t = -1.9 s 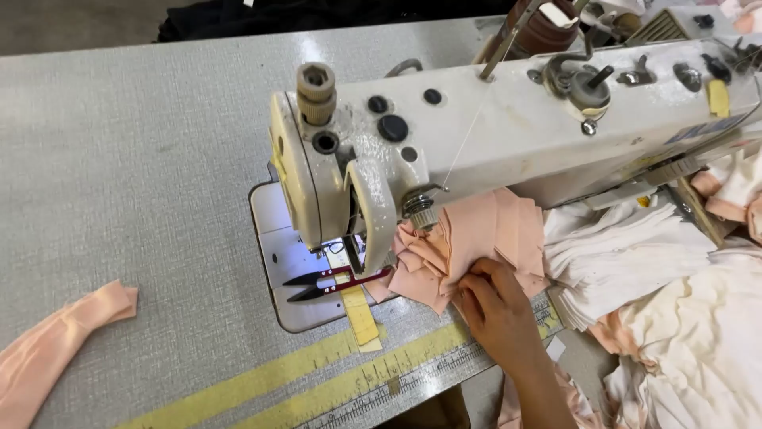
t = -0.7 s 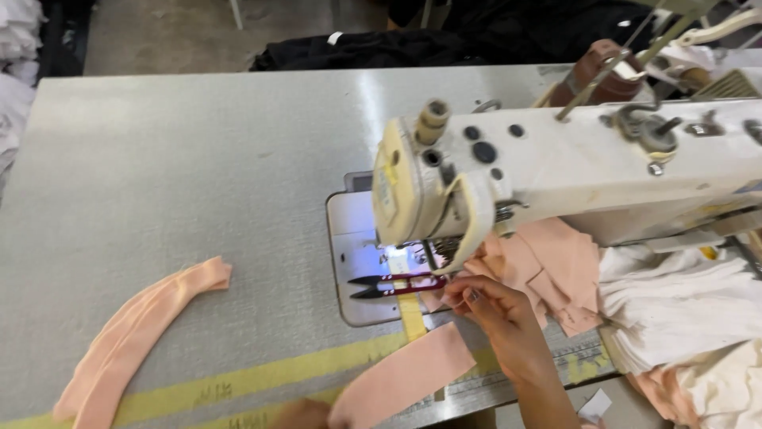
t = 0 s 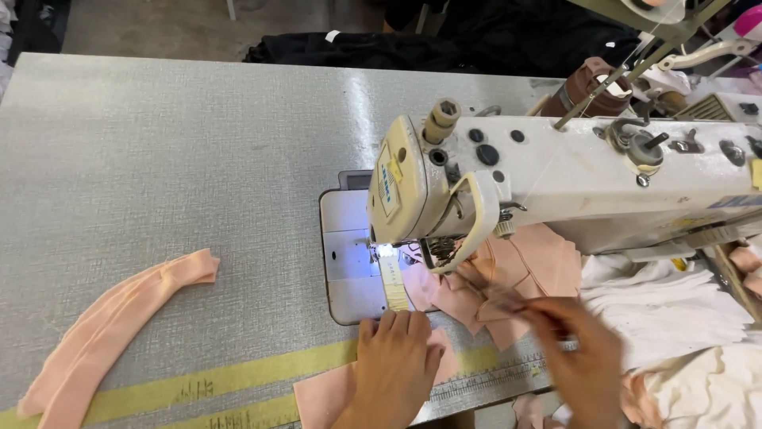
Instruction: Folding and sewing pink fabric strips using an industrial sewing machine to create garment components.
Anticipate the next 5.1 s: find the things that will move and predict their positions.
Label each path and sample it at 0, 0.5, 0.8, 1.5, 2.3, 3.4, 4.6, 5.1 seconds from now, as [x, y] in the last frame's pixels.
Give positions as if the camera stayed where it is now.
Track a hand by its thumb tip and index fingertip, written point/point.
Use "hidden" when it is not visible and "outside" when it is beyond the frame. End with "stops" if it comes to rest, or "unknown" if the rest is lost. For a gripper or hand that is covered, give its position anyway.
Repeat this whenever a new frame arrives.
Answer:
red and black thread snips: [491, 297] [629, 293] [605, 291] stops
pink fabric band loop: [351, 387] [388, 371] [418, 353] [412, 379] [407, 390] [417, 397] [404, 413] [408, 412]
left hand: [440, 347]/[421, 338] [429, 341]/[426, 351] [440, 355]/[436, 352] [407, 365]/[403, 377] [381, 365]/[383, 355] [414, 409]/[381, 423] outside outside
right hand: [527, 316]/[528, 305] [656, 312]/[657, 303] [558, 346]/[554, 336] [444, 351]/[448, 345] [432, 338]/[430, 343] [444, 372]/[445, 389] outside outside/[413, 426]

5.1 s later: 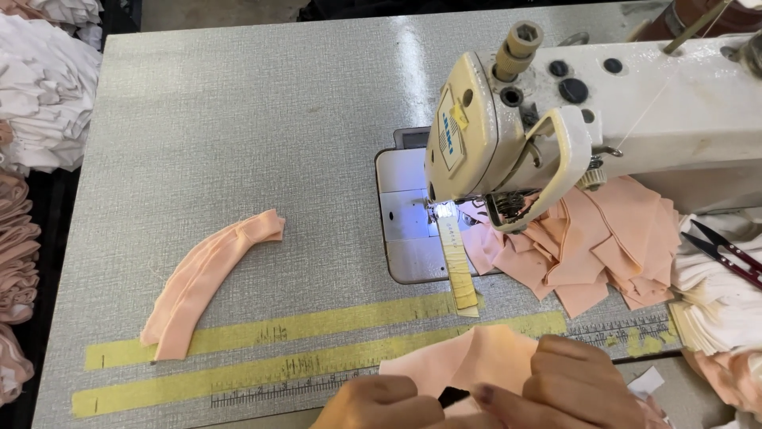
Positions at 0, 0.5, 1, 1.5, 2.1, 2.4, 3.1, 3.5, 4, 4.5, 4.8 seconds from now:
pink fabric band loop: [467, 369] [474, 375] [499, 381] [445, 394] [464, 417] [473, 417] [441, 357] [399, 384] [386, 274] [397, 229] [398, 231]
left hand: [442, 425]/outside [442, 405]/outside outside/[474, 416] [471, 392]/[475, 395] [465, 413]/[464, 415] [458, 421]/outside [420, 389]/[398, 403] [371, 401]/[328, 412] [401, 219]/[396, 220] [417, 184]/[417, 181] [419, 182]/[415, 179]
right hand: [487, 403]/[472, 383] [487, 386]/[498, 390] [532, 402]/outside [505, 345]/[470, 335] [528, 408]/[486, 392] [478, 425]/[495, 401] [492, 375]/[479, 382] [439, 389]/[441, 398] [440, 280]/[429, 280] [437, 260]/[427, 254] [441, 256]/[427, 251]

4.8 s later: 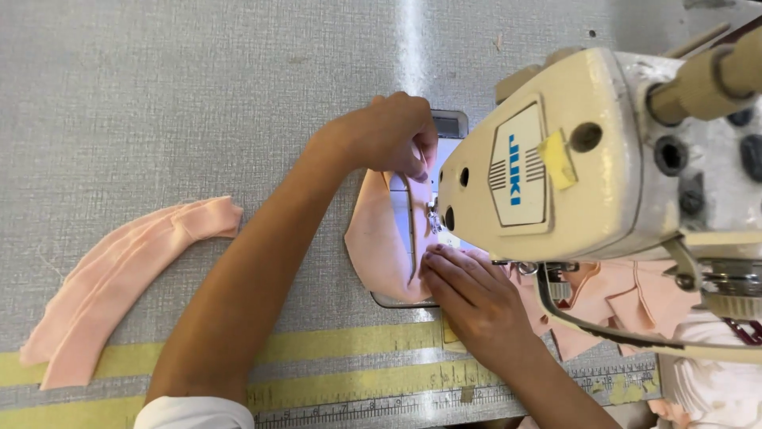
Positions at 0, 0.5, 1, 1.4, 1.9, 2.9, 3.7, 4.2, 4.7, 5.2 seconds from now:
pink fabric band loop: [387, 238] [392, 234] [394, 249] [377, 263] [329, 222] [322, 235] [346, 317] [345, 311] [386, 336] [404, 304]
left hand: [420, 178]/[416, 175] [420, 175]/[418, 169] [416, 215]/[406, 197] [372, 357]/[359, 348] [277, 249]/[273, 237] [273, 273]/[257, 252] outside [339, 415]/[304, 421] outside [426, 426]/[427, 392]
right hand: [436, 280]/[421, 271] [442, 280]/[422, 268] [438, 268]/[422, 257] [428, 258]/[418, 251] [423, 255]/[412, 249] [433, 259]/[420, 258] [405, 306]/[397, 306] [417, 310]/[411, 310] [422, 334]/[413, 334] [432, 416]/[424, 402]

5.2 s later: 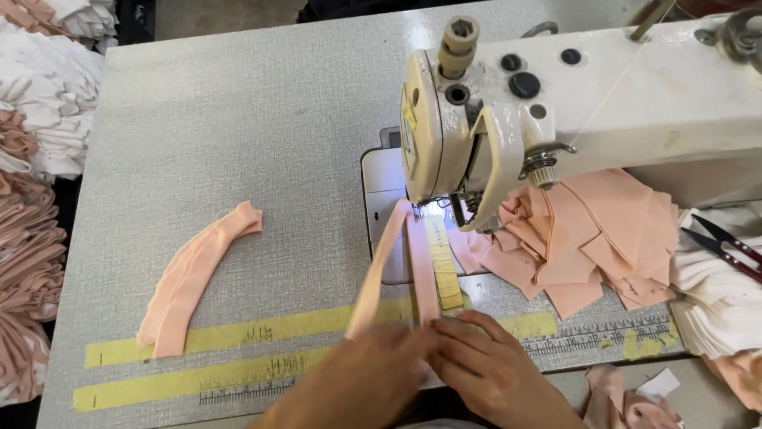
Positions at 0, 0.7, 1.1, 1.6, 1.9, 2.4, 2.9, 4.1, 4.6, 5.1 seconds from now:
pink fabric band loop: [399, 274] [387, 261] [389, 266] [388, 270] [387, 267] [382, 253] [360, 246] [383, 284] [334, 237] [345, 267]
left hand: [427, 370]/[429, 346] [421, 246]/[401, 263] [422, 249]/[404, 237] [440, 306]/[415, 235] [443, 314]/[411, 233] [443, 295]/[402, 212] [412, 271]/[361, 249] [377, 374]/[370, 373] [271, 267]/[276, 267] [317, 330]/[302, 324]
right hand: [434, 366]/[426, 354] [417, 366]/[419, 369] [429, 360]/[429, 367] [438, 372]/[431, 371] [436, 369]/[429, 370] [426, 350]/[421, 344] [421, 303]/[413, 297] [427, 254]/[417, 251] [428, 250]/[414, 250] [424, 247]/[414, 243]

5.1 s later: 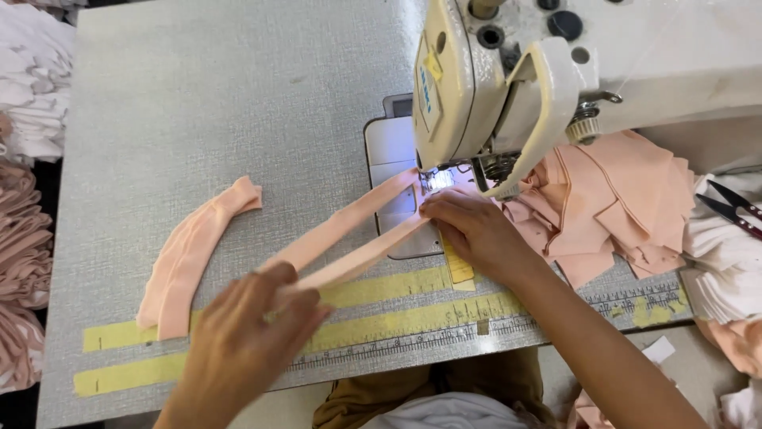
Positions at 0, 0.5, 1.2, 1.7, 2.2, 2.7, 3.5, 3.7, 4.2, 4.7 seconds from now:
pink fabric band loop: [351, 241] [337, 227] [372, 277] [384, 280] [393, 283] [384, 280] [406, 245] [397, 244] [399, 248] [394, 230]
left hand: [326, 305]/[311, 299] [307, 269]/[309, 270] [391, 374]/[370, 380] [409, 381]/[394, 396] [415, 381]/[396, 394] [398, 379]/[384, 396] [424, 302]/[419, 283] [448, 285]/[428, 223] [453, 301]/[427, 225] [454, 277]/[420, 198]
right hand: [432, 219]/[421, 215] [438, 218]/[425, 217] [424, 242]/[420, 243] [433, 243]/[420, 240] [433, 303]/[428, 299] [426, 299]/[416, 296] [444, 351]/[449, 354] [442, 356]/[441, 356] [453, 360]/[445, 359] [444, 332]/[444, 331]

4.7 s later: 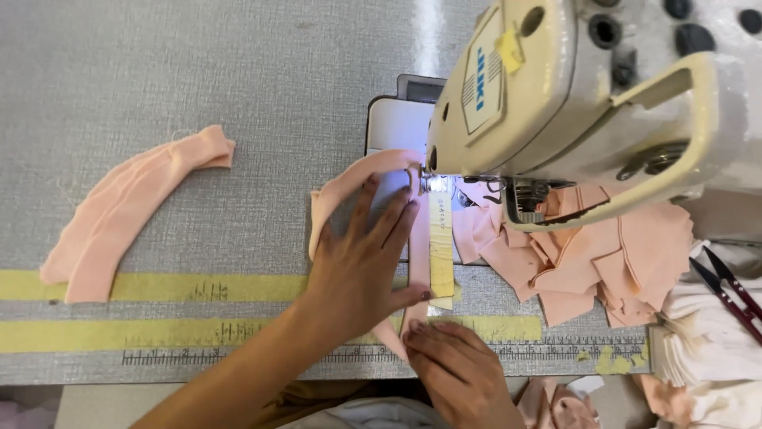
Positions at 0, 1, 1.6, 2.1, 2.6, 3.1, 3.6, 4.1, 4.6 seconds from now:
pink fabric band loop: [375, 232] [329, 224] [378, 285] [311, 221] [321, 244] [341, 265] [389, 289] [377, 269] [373, 275]
left hand: [427, 295]/[412, 203] [336, 296]/[315, 271] outside [228, 246]/[242, 241] [248, 301]/[250, 305] [296, 373]/[294, 368] outside [421, 236]/[385, 253] [416, 253]/[403, 233]
right hand: [408, 357]/[408, 356] [412, 258]/[401, 251] [420, 233]/[410, 230] [420, 233]/[409, 235] [420, 234]/[411, 228] [422, 233]/[412, 227] [403, 417]/[391, 386] [379, 389]/[375, 390] [396, 393]/[388, 387]

